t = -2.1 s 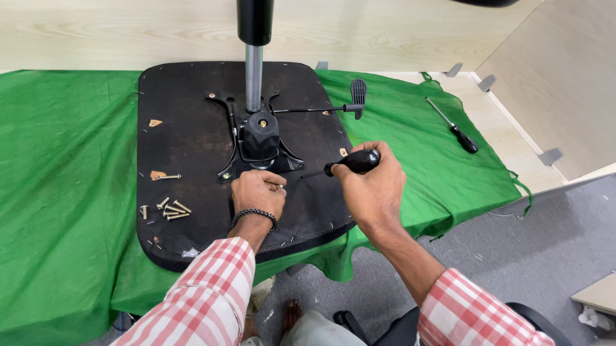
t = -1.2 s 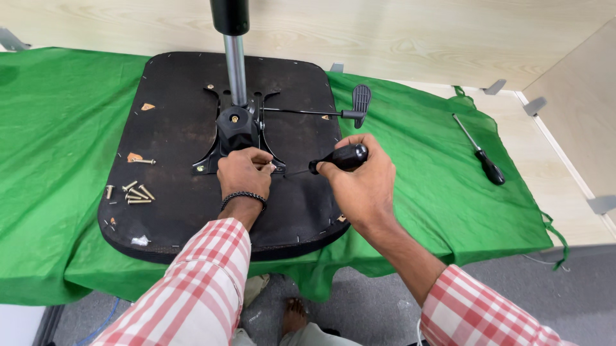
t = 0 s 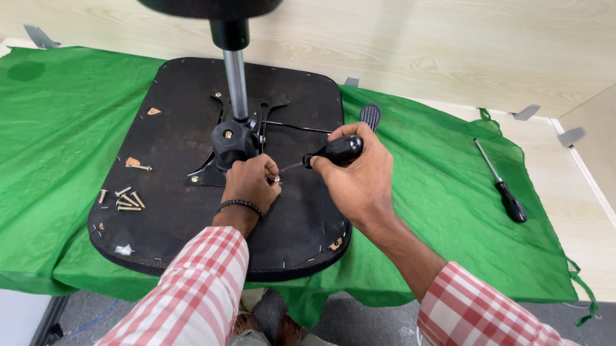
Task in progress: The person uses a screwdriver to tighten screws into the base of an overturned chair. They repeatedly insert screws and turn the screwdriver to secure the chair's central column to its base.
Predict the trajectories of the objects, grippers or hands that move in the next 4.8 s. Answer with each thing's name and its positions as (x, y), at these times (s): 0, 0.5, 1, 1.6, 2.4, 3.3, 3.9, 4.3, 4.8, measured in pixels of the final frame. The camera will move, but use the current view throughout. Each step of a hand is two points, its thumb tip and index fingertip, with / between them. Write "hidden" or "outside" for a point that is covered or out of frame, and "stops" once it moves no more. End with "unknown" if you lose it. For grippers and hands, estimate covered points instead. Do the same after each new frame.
black-handled screwdriver: (329, 154) (323, 158) (325, 156) (320, 144) (301, 126) (301, 124) (288, 122) stops
left hand: (277, 183)/(274, 177) (277, 177)/(276, 173) (275, 185)/(275, 178) (280, 186)/(275, 177) (284, 181)/(275, 173) (284, 179)/(276, 175) (286, 179)/(280, 173) (278, 175)/(276, 165) (279, 171)/(281, 165)
right hand: (315, 160)/(334, 143) (310, 165)/(329, 148) (311, 166)/(327, 146) (311, 154)/(325, 133) (282, 133)/(314, 124) (272, 127)/(293, 111) (276, 135)/(286, 114) (283, 137)/(257, 106) (278, 130)/(274, 94)

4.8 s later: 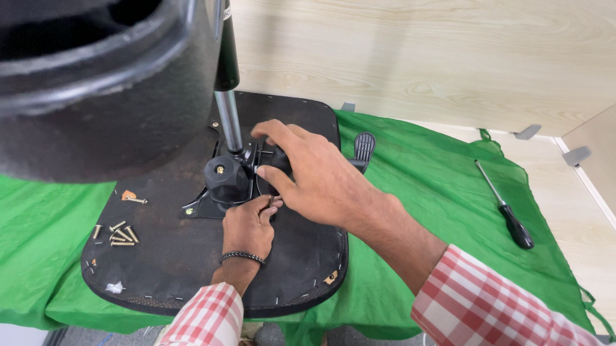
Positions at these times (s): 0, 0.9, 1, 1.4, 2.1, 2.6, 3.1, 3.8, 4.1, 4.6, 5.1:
black-handled screwdriver: (275, 163) (263, 168) (261, 163) (271, 159) (270, 164) (286, 158) (294, 175) (285, 166) stops
right hand: (265, 172)/(261, 137) (277, 178)/(247, 148) (268, 182)/(252, 146) (262, 168)/(266, 140) (282, 164)/(251, 133) (275, 164)/(293, 144) (279, 161)/(284, 154) (278, 169)/(267, 146) (272, 175)/(280, 150) (280, 174)/(272, 153) (278, 174)/(262, 145)

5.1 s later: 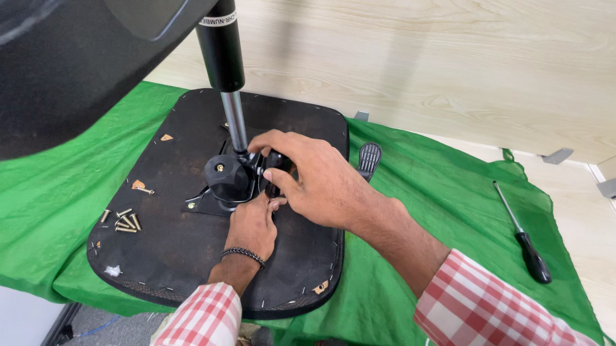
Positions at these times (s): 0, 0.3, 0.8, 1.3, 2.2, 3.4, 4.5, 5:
right hand: (265, 175)/(253, 145) (267, 175)/(279, 164) (268, 183)/(269, 161) (273, 188)/(270, 158) (261, 181)/(279, 161) (261, 183)/(271, 158) (265, 184)/(282, 165) (266, 181)/(292, 167)

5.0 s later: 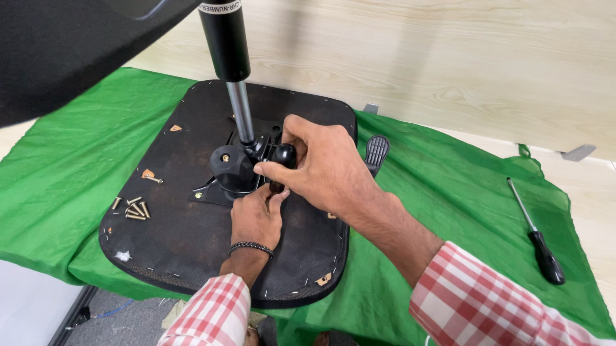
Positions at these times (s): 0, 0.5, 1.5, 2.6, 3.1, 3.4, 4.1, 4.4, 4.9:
black-handled screwdriver: (283, 161) (279, 166) (277, 166) (270, 161) (274, 154) (276, 156) (272, 161) (266, 167) (277, 163)
right hand: (265, 171)/(292, 157) (275, 180)/(267, 159) (269, 176)/(263, 165) (267, 167)/(256, 141) (257, 158)/(255, 124) (263, 165)/(277, 145) (261, 173)/(275, 150) (272, 176)/(258, 149) (260, 168)/(256, 141)

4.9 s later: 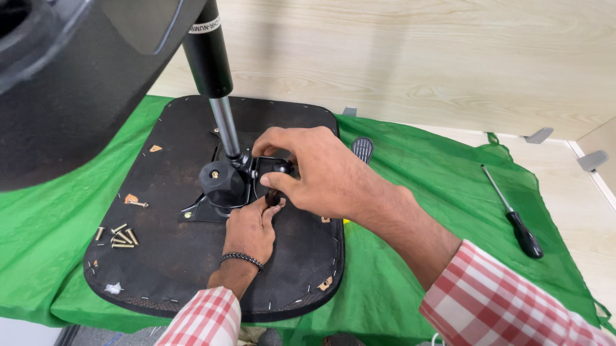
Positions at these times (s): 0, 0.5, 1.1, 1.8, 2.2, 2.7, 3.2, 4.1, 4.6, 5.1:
black-handled screwdriver: (279, 173) (277, 168) (276, 165) (278, 168) (288, 173) (284, 173) (285, 172) (280, 197) (280, 196) (272, 207)
left hand: (277, 206)/(281, 201) (279, 202)/(279, 202) (277, 199)/(282, 197) (278, 203)/(281, 202) (282, 204)/(278, 207) (279, 202)/(280, 201) (282, 203)/(277, 203) (276, 221)/(270, 222) (271, 221)/(267, 219) (270, 218)/(265, 218)
right hand: (263, 179)/(256, 153) (268, 180)/(287, 161) (269, 180)/(298, 166) (274, 175)/(302, 165) (278, 175)/(293, 155) (285, 181)/(278, 155) (275, 182)/(280, 158) (294, 199)/(292, 182) (292, 196)/(280, 169) (290, 190)/(291, 177)

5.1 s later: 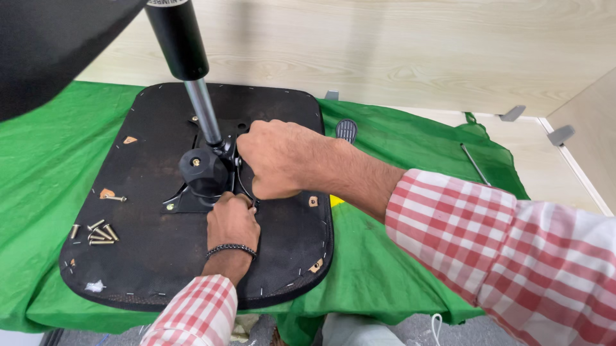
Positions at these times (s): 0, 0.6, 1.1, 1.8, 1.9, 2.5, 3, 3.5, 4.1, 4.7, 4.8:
black-handled screwdriver: (255, 195) (260, 165) (245, 166) (255, 168) (260, 168) (265, 170) (267, 161) (267, 167) (270, 167) (273, 176) (269, 175)
left hand: (254, 208)/(250, 209) (259, 205)/(253, 205) (254, 196)/(250, 201) (260, 199)/(255, 201) (261, 198)/(255, 201) (266, 199)/(257, 200) (262, 203)/(258, 202) (262, 202)/(257, 205) (259, 217)/(250, 204) (248, 230)/(241, 209) (247, 230)/(246, 212)
right hand: (272, 175)/(272, 163) (276, 172)/(260, 152) (243, 190)/(266, 158) (249, 177)/(265, 150) (254, 180)/(238, 147) (255, 185)/(246, 153) (256, 172)/(252, 146) (255, 178)/(275, 156) (264, 177)/(286, 156) (280, 182)/(276, 150) (277, 182)/(288, 150)

